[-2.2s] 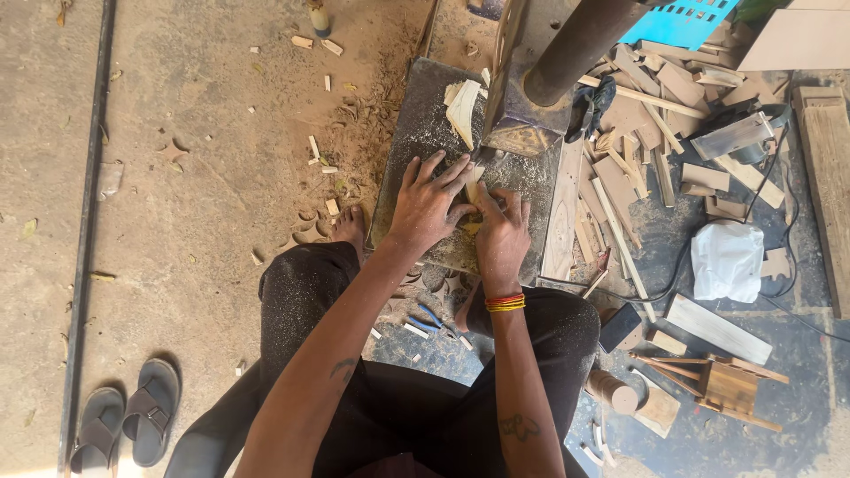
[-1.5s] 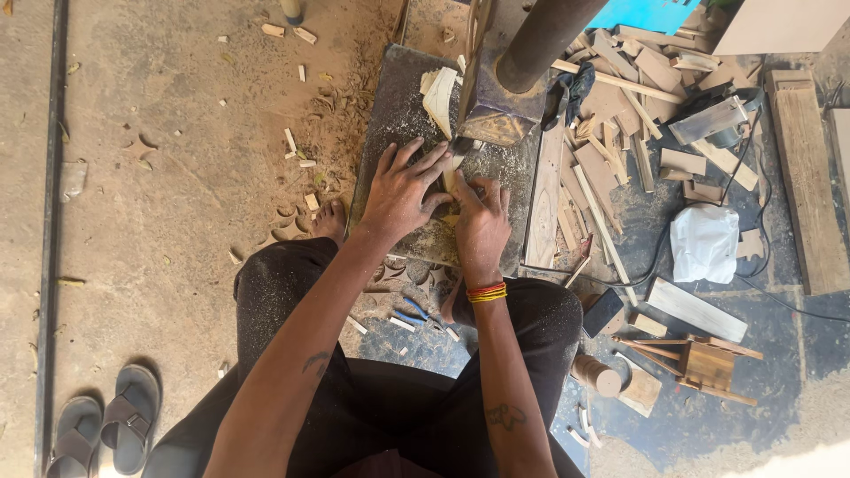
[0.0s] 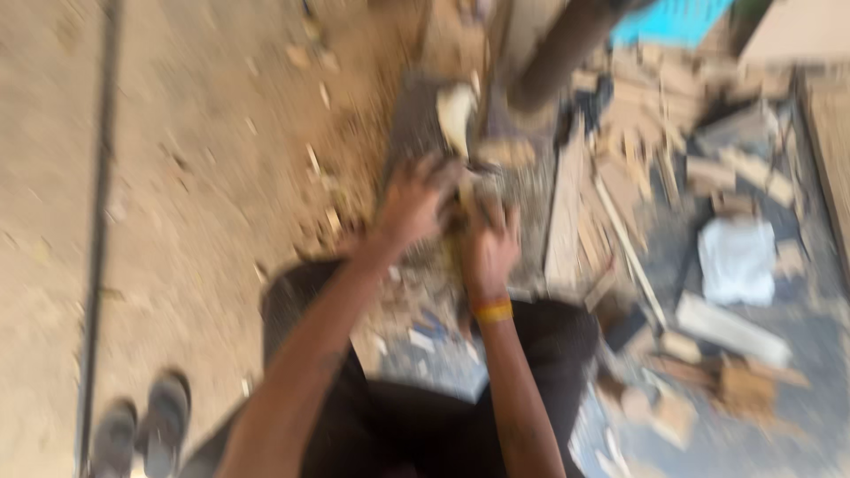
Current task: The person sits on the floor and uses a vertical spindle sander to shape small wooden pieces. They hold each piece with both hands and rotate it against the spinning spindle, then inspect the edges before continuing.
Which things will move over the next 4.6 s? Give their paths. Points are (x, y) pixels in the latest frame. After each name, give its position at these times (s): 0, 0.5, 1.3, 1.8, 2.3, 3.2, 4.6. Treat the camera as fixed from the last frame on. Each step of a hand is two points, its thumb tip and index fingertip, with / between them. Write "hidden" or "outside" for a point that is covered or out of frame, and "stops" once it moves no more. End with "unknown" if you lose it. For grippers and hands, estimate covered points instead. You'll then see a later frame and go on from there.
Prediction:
narrow curved wooden strip: (466, 186) (468, 184) (462, 186) (460, 183) (459, 178) (458, 172) (464, 165)
left hand: (454, 213)/(460, 166) (454, 208)/(468, 167) (454, 209)/(462, 167) (445, 206)/(455, 166) (440, 203)/(457, 161) (442, 191)/(456, 155) (451, 182)/(470, 145)
right hand: (477, 227)/(471, 197) (471, 242)/(468, 199) (466, 232)/(468, 204) (460, 231)/(465, 196) (456, 224)/(463, 189) (446, 218)/(460, 181) (440, 200)/(452, 182)

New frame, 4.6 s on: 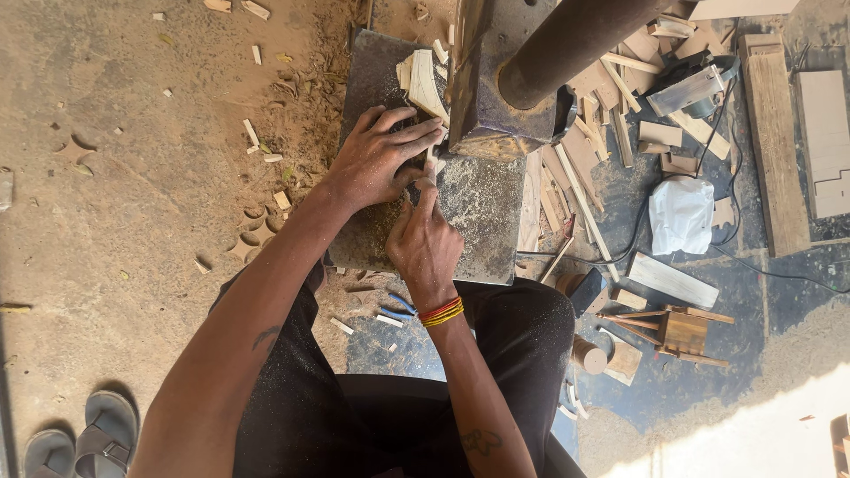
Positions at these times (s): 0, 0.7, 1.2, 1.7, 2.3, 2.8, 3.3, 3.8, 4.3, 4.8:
narrow curved wooden strip: (433, 161) (433, 154) (432, 160) (431, 157) (430, 152) (431, 148) (433, 146) (428, 149) (407, 218) (435, 235)
left hand: (418, 177)/(438, 136) (418, 175)/(440, 132) (422, 180)/(437, 138) (419, 171)/(437, 133) (419, 170)/(437, 130) (418, 169)/(436, 129) (419, 165)/(435, 126) (418, 169)/(431, 122) (408, 232)/(412, 210) (428, 242)/(429, 228)
right hand: (409, 203)/(422, 182) (408, 201)/(420, 184) (411, 204)/(426, 183) (409, 201)/(420, 185) (404, 195)/(418, 178) (402, 195)/(416, 181) (400, 194)/(421, 170) (414, 195)/(426, 177) (421, 233)/(427, 222) (467, 242)/(467, 235)

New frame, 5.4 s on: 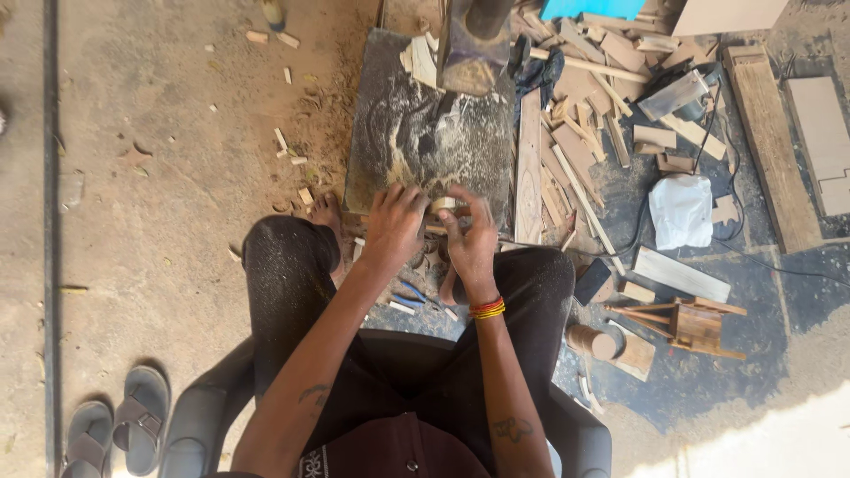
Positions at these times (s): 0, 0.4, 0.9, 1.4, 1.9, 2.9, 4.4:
narrow curved wooden strip: (442, 203) (438, 211) (425, 223) (435, 228) (423, 226) (422, 240) (400, 255)
left hand: (418, 231)/(423, 204) (419, 220)/(423, 205) (414, 219)/(416, 209) (428, 232)/(423, 211) (418, 231)/(414, 223) (386, 209)/(395, 226) (429, 308)/(429, 294)
right hand: (442, 214)/(457, 192) (449, 221)/(452, 216) (422, 235)/(428, 225) (436, 237)/(442, 225) (421, 239)/(416, 232) (433, 233)/(407, 241) (405, 242)/(402, 264)

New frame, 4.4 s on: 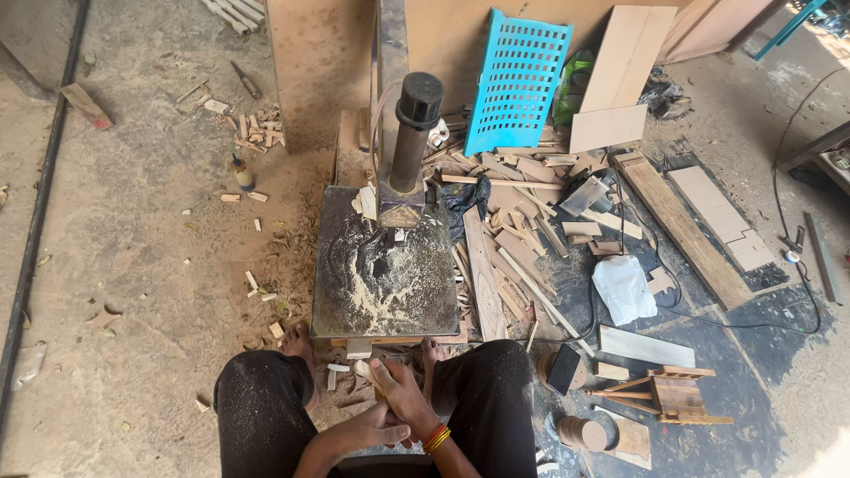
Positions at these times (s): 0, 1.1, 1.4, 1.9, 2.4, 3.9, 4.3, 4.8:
narrow curved wooden strip: (371, 374) (379, 357) (367, 356) (375, 360) (378, 361) (398, 274) (394, 268) (395, 267)
left hand: (405, 423)/(404, 411) (375, 370)/(378, 367) (360, 362)/(361, 355) (363, 369)/(360, 355) (370, 372)/(363, 355) (406, 384)/(406, 373) stops
right hand: (373, 360)/(374, 383) (386, 353)/(391, 357) (374, 369)/(377, 356) (390, 363)/(385, 349) (382, 367)/(385, 354) (393, 281)/(404, 277) (388, 275)/(400, 272) (388, 274)/(400, 272)

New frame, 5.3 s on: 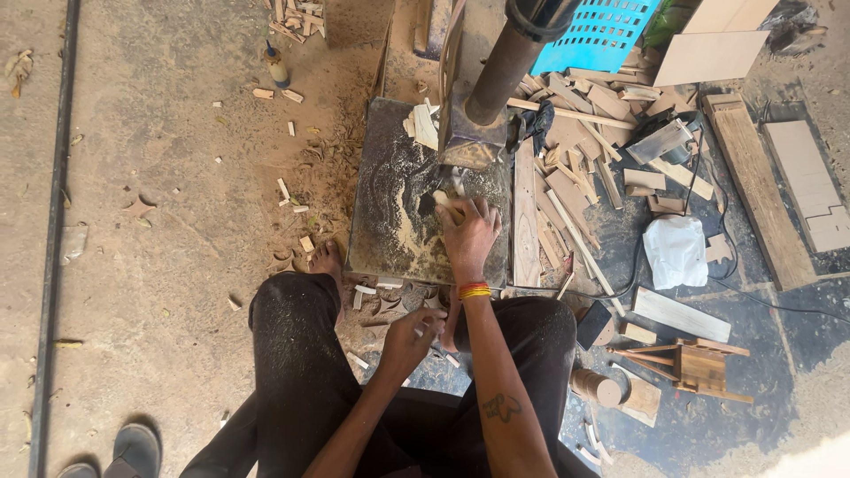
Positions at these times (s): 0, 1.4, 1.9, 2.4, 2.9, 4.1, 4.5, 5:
narrow curved wooden strip: (445, 202) (434, 278) (436, 282) (445, 260) hidden hidden hidden hidden
wide curved wooden wedge: (425, 126) (425, 126) (425, 126) (425, 126) (424, 123) (424, 232) (429, 221) (421, 218)
left hand: (441, 326)/(442, 315) (412, 281)/(414, 274) (417, 285)/(420, 279) (429, 265)/(431, 251) (403, 153)/(423, 126) (423, 260)/(410, 210) (425, 242)/(418, 213) (424, 238)/(416, 201)
right hand: (440, 207)/(452, 205) (446, 282)/(447, 269) (454, 277)/(453, 268) (458, 273)/(468, 258) (618, 295)/(620, 289) (543, 254)/(535, 249) (451, 227)/(453, 218) (434, 248)/(438, 214)

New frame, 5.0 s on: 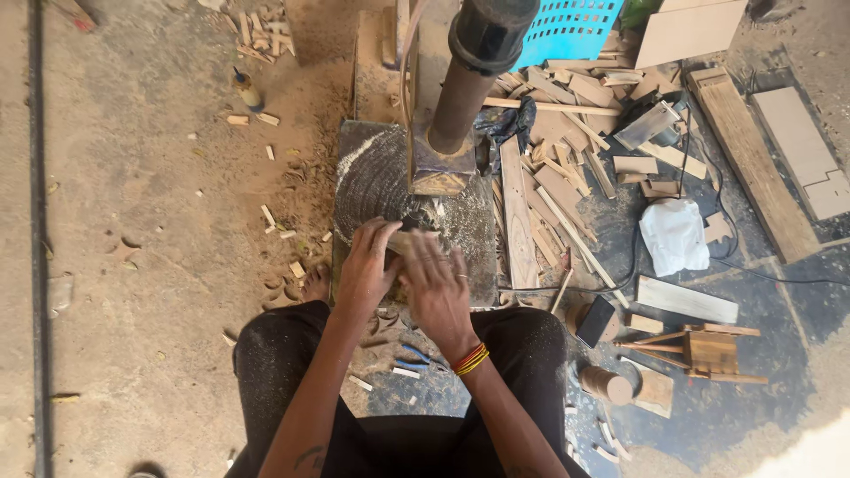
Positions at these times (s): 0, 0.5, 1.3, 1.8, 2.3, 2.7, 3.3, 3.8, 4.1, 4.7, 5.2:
wide curved wooden wedge: (402, 242) (407, 231) (407, 216) (408, 216) (410, 214) (408, 213) (408, 212) (411, 209) stops
left hand: (410, 259)/(396, 223) (409, 248)/(396, 223) (410, 229)/(406, 200) (409, 229)/(408, 200) (407, 227)/(406, 199) (407, 226)/(407, 199) (408, 224)/(408, 198) stops
right hand: (420, 269)/(421, 235) (444, 254)/(435, 224) (444, 246)/(430, 210) (445, 245)/(428, 211) (443, 244)/(428, 209) (442, 244)/(429, 209) (442, 246)/(429, 208) (444, 245)/(431, 206) (444, 242)/(431, 206) (444, 240)/(431, 206) (454, 240)/(447, 220)

